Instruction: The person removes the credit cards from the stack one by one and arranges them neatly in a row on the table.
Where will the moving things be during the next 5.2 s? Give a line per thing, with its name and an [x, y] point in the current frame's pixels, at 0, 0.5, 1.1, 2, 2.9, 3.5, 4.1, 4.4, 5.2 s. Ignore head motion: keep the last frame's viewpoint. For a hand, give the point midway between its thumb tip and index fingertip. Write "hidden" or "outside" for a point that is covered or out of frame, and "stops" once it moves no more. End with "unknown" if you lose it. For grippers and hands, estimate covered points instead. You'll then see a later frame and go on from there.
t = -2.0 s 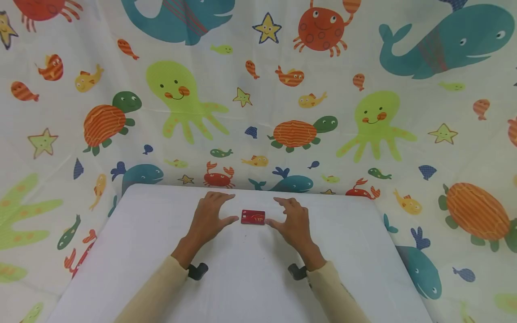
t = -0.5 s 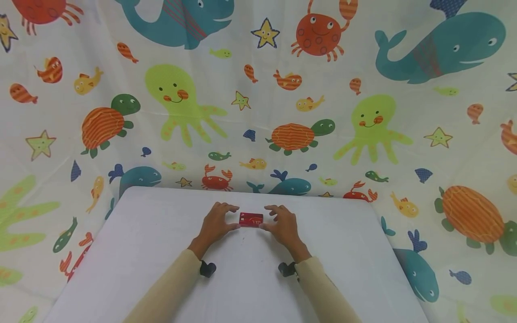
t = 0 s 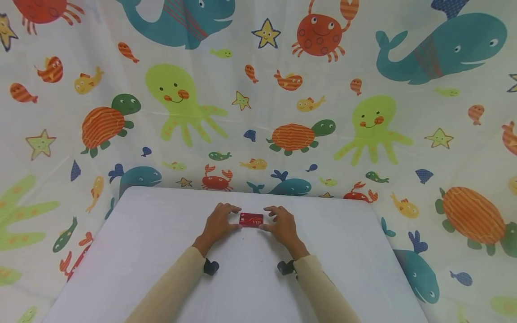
red VIP card: [251, 220] [251, 220] [251, 220] [248, 219] [237, 223] [226, 227] [211, 233] [203, 236] [185, 246]
left hand: [237, 219] [238, 219] [239, 220] [236, 218] [222, 222] [210, 226] [196, 233] [187, 238] [169, 249]
right hand: [257, 217] [256, 218] [254, 221] [251, 219] [239, 223] [229, 227] [215, 233] [207, 237] [189, 246]

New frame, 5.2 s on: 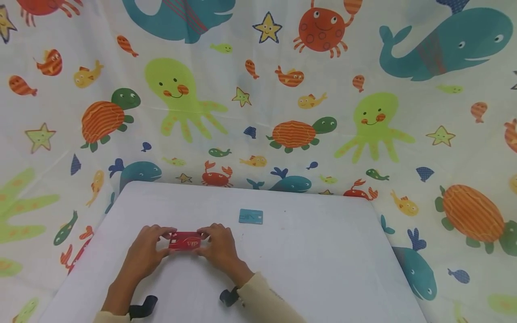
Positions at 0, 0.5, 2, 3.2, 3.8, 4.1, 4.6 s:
red VIP card: [185, 240] [176, 247] [173, 263] stops
left hand: [169, 243] [160, 249] [157, 262] [185, 241] [199, 233] [204, 229] [216, 223]
right hand: [189, 241] [180, 247] [175, 259] [205, 242] [219, 234] [224, 231] [234, 227]

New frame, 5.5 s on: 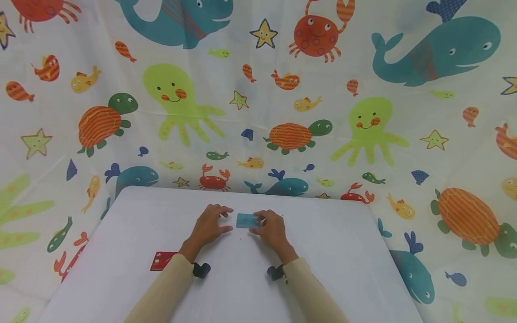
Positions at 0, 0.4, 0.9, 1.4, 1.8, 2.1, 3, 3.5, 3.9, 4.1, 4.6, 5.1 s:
light teal card: [248, 221] [248, 221] [248, 221] [247, 219] [244, 220] [242, 221] [230, 232] [224, 239] [219, 246] [216, 249] [211, 255] [208, 259]
left hand: [228, 221] [233, 219] [236, 221] [235, 219] [231, 220] [229, 222] [216, 232] [209, 240] [203, 247] [201, 250] [196, 256] [192, 260]
right hand: [248, 222] [251, 220] [252, 222] [251, 220] [248, 221] [246, 223] [234, 234] [228, 241] [222, 248] [220, 251] [215, 258] [212, 261]

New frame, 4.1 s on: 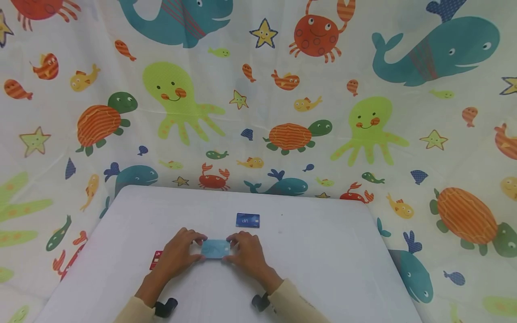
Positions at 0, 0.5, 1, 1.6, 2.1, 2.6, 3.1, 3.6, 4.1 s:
light teal card: [216, 249] [211, 255] [207, 259] stops
left hand: [200, 249] [196, 255] [191, 259] [191, 259] [193, 256] [204, 244] [217, 234] [224, 227] [229, 222]
right hand: [219, 250] [215, 257] [211, 260] [211, 260] [211, 258] [222, 246] [234, 237] [242, 228] [248, 221]

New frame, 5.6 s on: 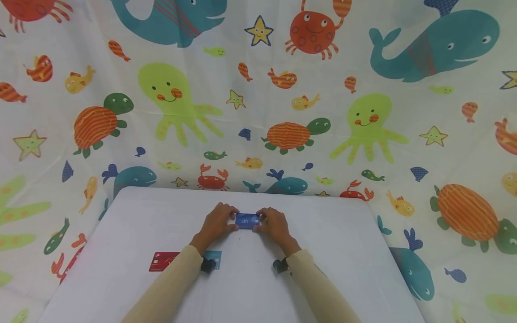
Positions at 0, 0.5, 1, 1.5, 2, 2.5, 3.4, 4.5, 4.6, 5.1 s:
dark blue card: [247, 221] [246, 223] [245, 227] [243, 235] [242, 242] [240, 248] [238, 256] stops
left hand: [234, 221] [232, 223] [230, 227] [228, 235] [228, 243] [226, 249] [224, 258] [227, 252] [227, 250] [228, 240]
right hand: [250, 221] [249, 223] [249, 229] [247, 236] [246, 243] [244, 249] [242, 258] [245, 252] [246, 249] [250, 238]

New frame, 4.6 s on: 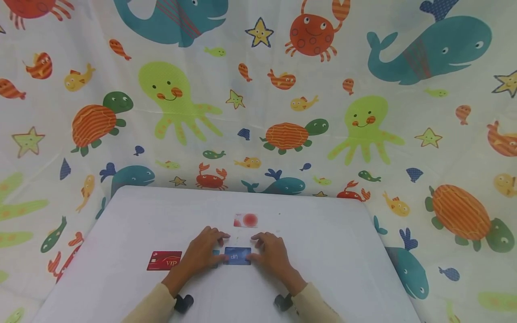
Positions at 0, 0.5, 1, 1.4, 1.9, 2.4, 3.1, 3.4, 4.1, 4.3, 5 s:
white card with red circle: [246, 220] [246, 220] [246, 220] [246, 220] [246, 220] [246, 220] [247, 220] [250, 221] [253, 228] [254, 230] [260, 237]
left hand: [225, 249] [226, 239] [229, 228] [230, 224] [232, 220] [234, 220] [235, 221] [237, 223] [240, 229] [241, 231] [247, 238]
right hand: [244, 248] [249, 237] [249, 227] [250, 223] [249, 220] [249, 221] [250, 222] [251, 223] [256, 229] [257, 230] [262, 238]

